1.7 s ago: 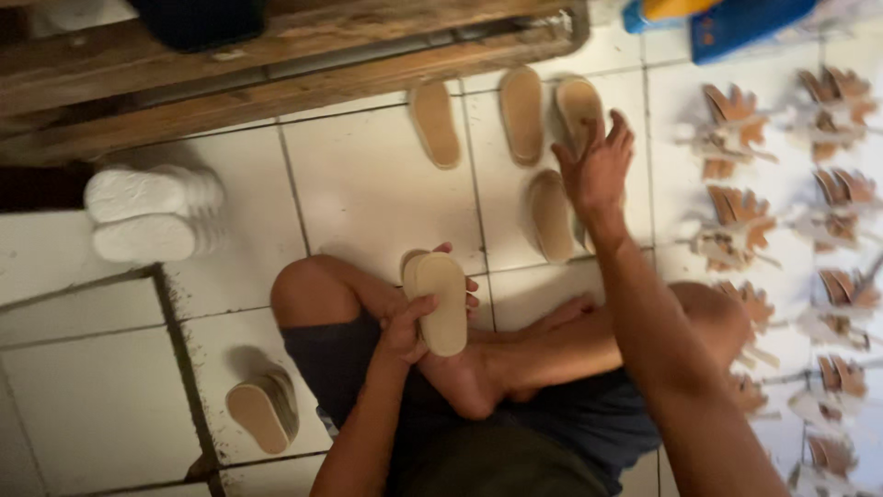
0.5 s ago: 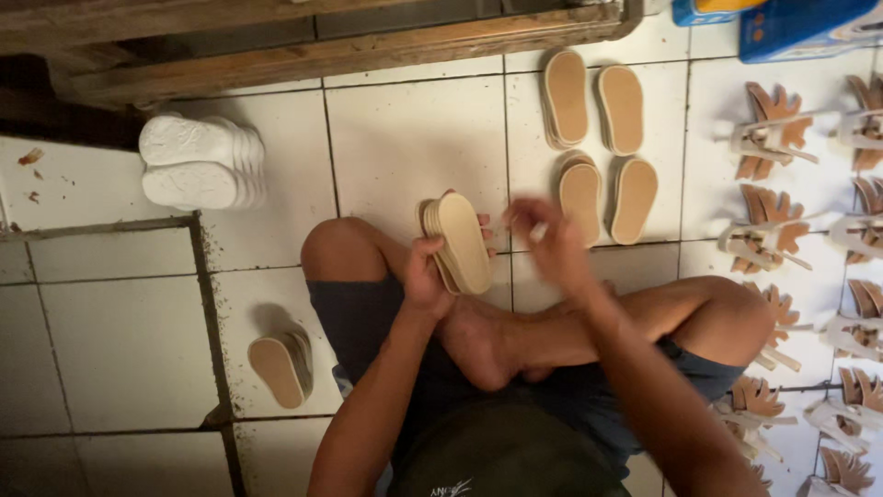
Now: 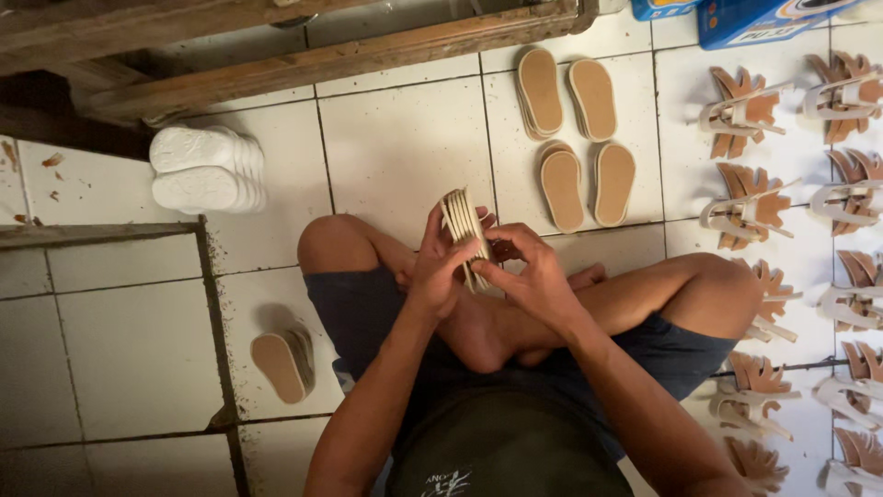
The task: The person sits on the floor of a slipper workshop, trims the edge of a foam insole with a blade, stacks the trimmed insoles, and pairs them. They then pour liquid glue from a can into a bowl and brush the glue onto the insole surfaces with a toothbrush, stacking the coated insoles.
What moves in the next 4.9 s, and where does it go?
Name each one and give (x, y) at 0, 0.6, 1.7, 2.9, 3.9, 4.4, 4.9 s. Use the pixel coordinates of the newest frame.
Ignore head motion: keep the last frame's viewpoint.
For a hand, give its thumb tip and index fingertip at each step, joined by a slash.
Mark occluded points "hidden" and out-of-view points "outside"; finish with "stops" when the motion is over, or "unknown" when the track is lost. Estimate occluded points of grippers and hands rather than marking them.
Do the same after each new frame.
stack of tan insoles: (465, 237) (481, 238) (470, 257) (460, 262) (467, 247) (470, 251) (443, 250)
left hand: (473, 240)/(455, 195) (466, 242)/(462, 199) (466, 249)/(464, 205) (453, 236)/(451, 211) (442, 232)/(459, 199) (437, 226)/(458, 207) (397, 212)/(445, 197)
right hand: (478, 268)/(485, 235) (511, 259)/(510, 227) (501, 278)/(501, 249) (528, 255)/(544, 235) (499, 279)/(510, 248) (479, 287)/(496, 256) (538, 138)/(565, 111)

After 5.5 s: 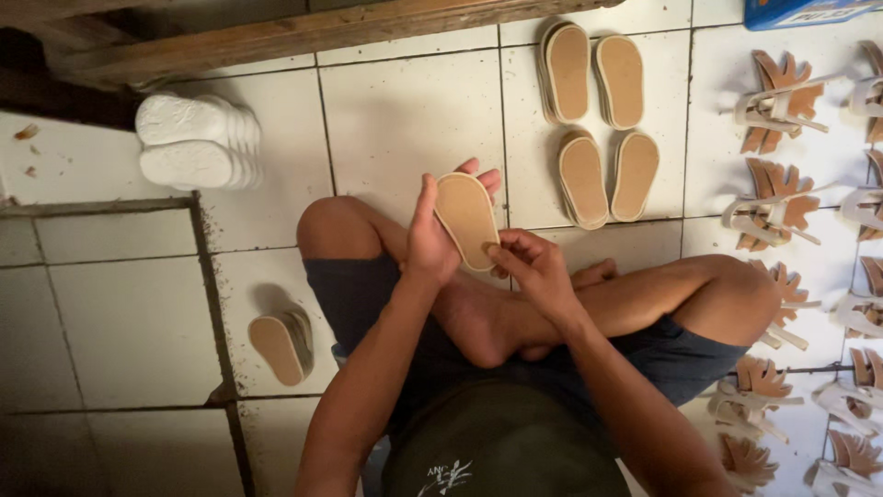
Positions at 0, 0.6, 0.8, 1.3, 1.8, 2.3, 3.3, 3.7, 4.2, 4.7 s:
stack of tan insoles: (466, 221) (532, 186) (525, 194) (497, 198) (500, 199) (497, 210) (523, 223) hidden hidden hidden
stack of tan insoles: (280, 347) (277, 336) (276, 328) (274, 324) (260, 329) (389, 264) (478, 234) (490, 239) (499, 242) (486, 242)
left hand: (421, 179)/(464, 162) (316, 333)/(260, 339) (312, 332)/(262, 336) (305, 329)/(259, 323) (292, 331)/(245, 328) (377, 248)/(401, 213) (467, 237)/(462, 173) (494, 249)/(474, 182) (499, 251)/(478, 191) (475, 238)/(471, 214)
right hand: (496, 247)/(490, 241) (550, 221)/(546, 216) (543, 222)/(540, 220) (514, 223)/(512, 220) (515, 220)/(513, 215) (519, 244)/(515, 224) (526, 273)/(544, 239) (515, 276)/(545, 238) (516, 279)/(548, 240) (614, 195)/(652, 173)

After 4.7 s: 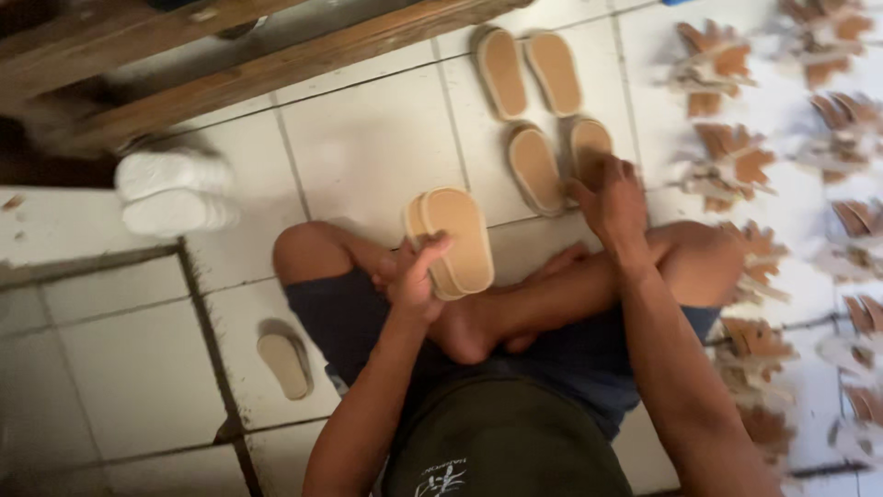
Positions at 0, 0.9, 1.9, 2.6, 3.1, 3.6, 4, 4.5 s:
stack of tan insoles: (450, 243) (463, 238) (429, 224) (457, 232) (454, 226) (473, 234) (449, 232) (468, 212)
stack of cream and tan insoles: (284, 364) (284, 364) (284, 364) (284, 364) (284, 364) (284, 364) (284, 364) (297, 340)
left hand: (442, 242)/(437, 220) (451, 238)/(456, 208) (398, 206)/(425, 175) (431, 226)/(445, 190) (421, 223)/(441, 187) (446, 230)/(456, 202) (412, 218)/(447, 201) (265, 319)/(251, 306)
right hand: (575, 181)/(606, 154) (493, 251)/(488, 244) (538, 151)/(535, 129) (472, 254)/(482, 220) (480, 264)/(485, 232) (480, 276)/(491, 240) (531, 208)/(558, 177) (482, 232)/(477, 222)

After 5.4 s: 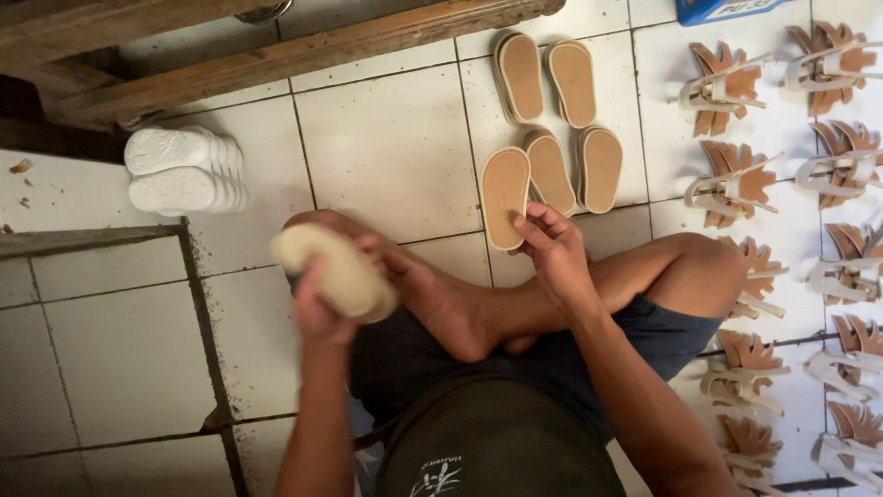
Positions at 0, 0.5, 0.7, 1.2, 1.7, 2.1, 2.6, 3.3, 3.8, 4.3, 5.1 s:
stack of tan insoles: (505, 197) (509, 213) (508, 214) (508, 208) (494, 218) (493, 226) hidden hidden hidden hidden hidden
stack of cream and tan insoles: (335, 272) (451, 246) (460, 242) (459, 231) (458, 248) (458, 260) (460, 255) (436, 252) (444, 252) (439, 249) (427, 236)
left hand: (309, 255)/(331, 224) (433, 239)/(462, 216) (444, 235)/(466, 217) (449, 234)/(461, 213) (465, 234)/(465, 201) (449, 233)/(465, 216) (480, 242)/(471, 203) (459, 233)/(445, 206) (465, 239)/(454, 206) (451, 236)/(445, 190) (395, 224)/(414, 181)
right hand: (522, 220)/(516, 208) (531, 236)/(524, 220) (531, 235)/(522, 220) (526, 230)/(523, 219) (503, 243)/(498, 219) (511, 244)/(504, 222) (511, 242)/(497, 229) (529, 239)/(535, 209) (526, 257)/(519, 233) (508, 262)/(511, 231) (507, 115)/(536, 80)

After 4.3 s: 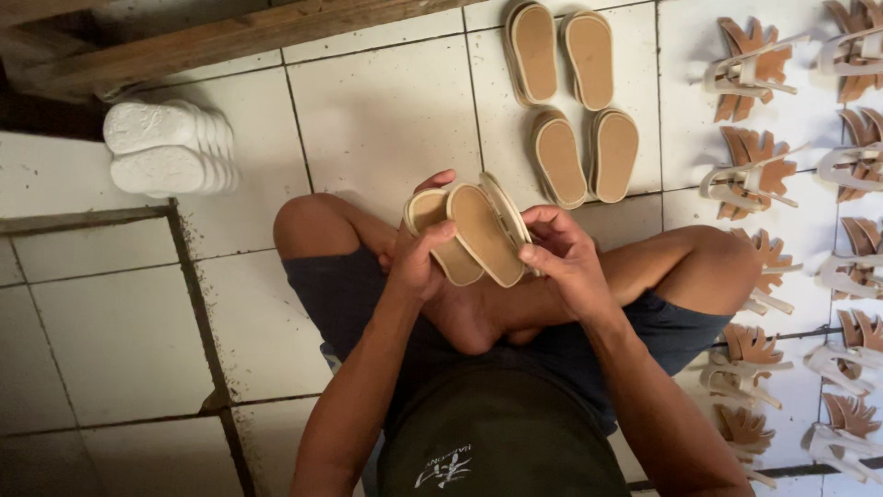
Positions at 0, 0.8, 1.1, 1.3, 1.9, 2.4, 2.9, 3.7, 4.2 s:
stack of cream and tan insoles: (441, 235) (427, 219) (442, 201) (461, 205) (465, 212) (461, 220) (474, 200) hidden hidden
stack of tan insoles: (559, 159) (559, 159) (559, 159) (559, 159) (559, 159) (559, 159) (559, 159) (553, 156) (542, 167)
stack of tan insoles: (614, 155) (614, 155) (614, 155) (614, 155) (614, 155) (614, 155) (614, 155) (612, 151) (588, 167)
left hand: (456, 224)/(450, 173) (397, 209)/(416, 162) (421, 193)/(426, 142) (445, 198)/(446, 148) (459, 200)/(453, 156) (437, 201)/(453, 163) (452, 182)/(465, 156) (561, 160)/(529, 145) (548, 175)/(520, 161)
right hand: (515, 251)/(519, 218) (516, 89)/(549, 52) (497, 196)/(509, 161) (475, 247)/(502, 206) (493, 249)/(515, 214) (540, 176)/(563, 152) (542, 142)/(547, 136) (606, 157)/(622, 145) (585, 180)/(595, 158)

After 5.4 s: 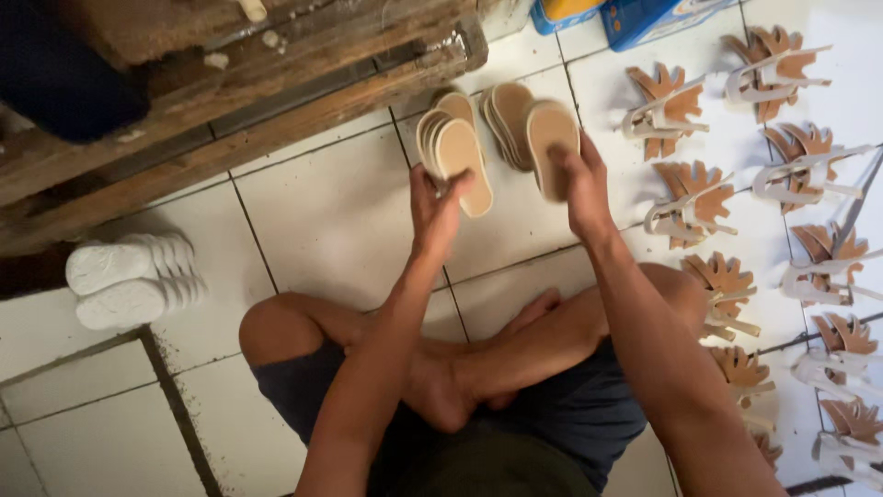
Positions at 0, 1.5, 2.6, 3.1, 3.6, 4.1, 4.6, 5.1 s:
stack of tan insoles: (457, 162) (377, 248) (299, 198) (273, 197) stops
stack of tan insoles: (555, 149) (431, 181) (334, 193) (298, 191) stops
round metal glue bowl: hidden hidden hidden hidden hidden (235, 106) (349, 189) (435, 226)
left hand: (468, 174)/(442, 164) (385, 266)/(371, 213) (309, 190)/(308, 169) (317, 293)/(301, 275) (331, 270)/(316, 262) (317, 261)/(302, 251) (292, 241)/(283, 224) (394, 224)/(400, 213)
right hand: (562, 160)/(556, 133) (449, 181)/(442, 146) (358, 187)/(365, 182) (351, 121)/(354, 103) (225, 35)/(238, 27) (267, 60)/(276, 78) (408, 184)/(404, 195) (477, 227)/(471, 216)

